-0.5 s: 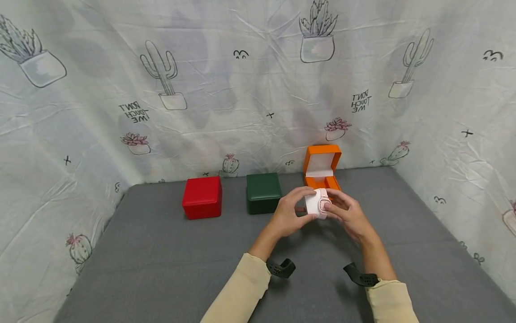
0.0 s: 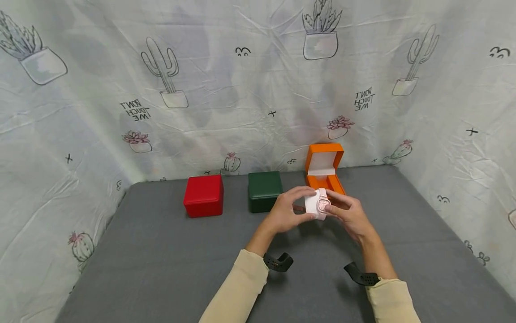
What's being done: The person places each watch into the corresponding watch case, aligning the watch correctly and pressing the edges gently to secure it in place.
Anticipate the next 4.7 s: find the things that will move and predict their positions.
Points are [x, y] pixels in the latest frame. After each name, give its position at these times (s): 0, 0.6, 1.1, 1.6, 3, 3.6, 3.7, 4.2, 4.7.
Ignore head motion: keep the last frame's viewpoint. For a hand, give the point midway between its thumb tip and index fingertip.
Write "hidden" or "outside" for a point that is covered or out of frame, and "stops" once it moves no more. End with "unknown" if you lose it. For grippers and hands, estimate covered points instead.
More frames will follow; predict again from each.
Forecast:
pink watch on white cushion: [318, 204] [318, 197] [318, 197] [320, 197] [318, 200] [322, 198] [323, 197] [325, 191] [328, 188]
left hand: [316, 206] [314, 201] [313, 198] [313, 201] [318, 206] [322, 202] [322, 201] [325, 193] [328, 190]
right hand: [324, 198] [321, 198] [319, 196] [320, 196] [319, 198] [327, 199] [327, 198] [329, 191] [334, 186]

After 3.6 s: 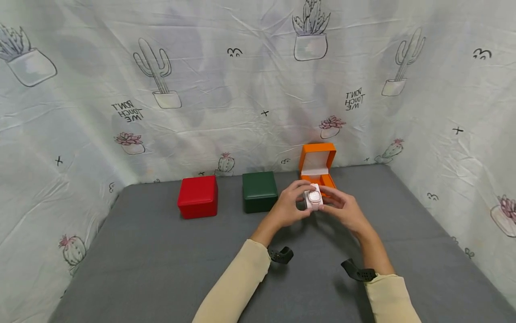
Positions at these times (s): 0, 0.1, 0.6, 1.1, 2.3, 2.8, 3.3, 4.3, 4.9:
pink watch on white cushion: [314, 196] [315, 196] [317, 189] [320, 186] [324, 184] [322, 186] stops
left hand: [313, 201] [314, 199] [317, 192] [320, 189] [323, 186] [322, 185] [323, 189] [321, 182] [317, 160]
right hand: [318, 198] [319, 196] [321, 190] [325, 185] [330, 186] stops

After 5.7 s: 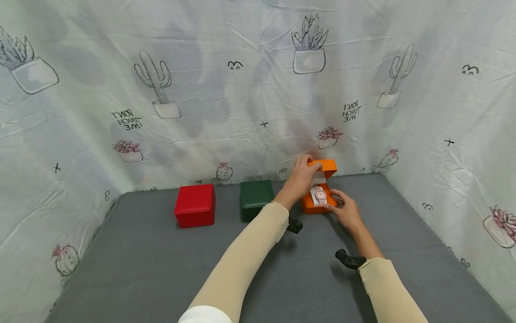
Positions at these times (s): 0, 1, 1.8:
left hand: [315, 173] [322, 193] [319, 205]

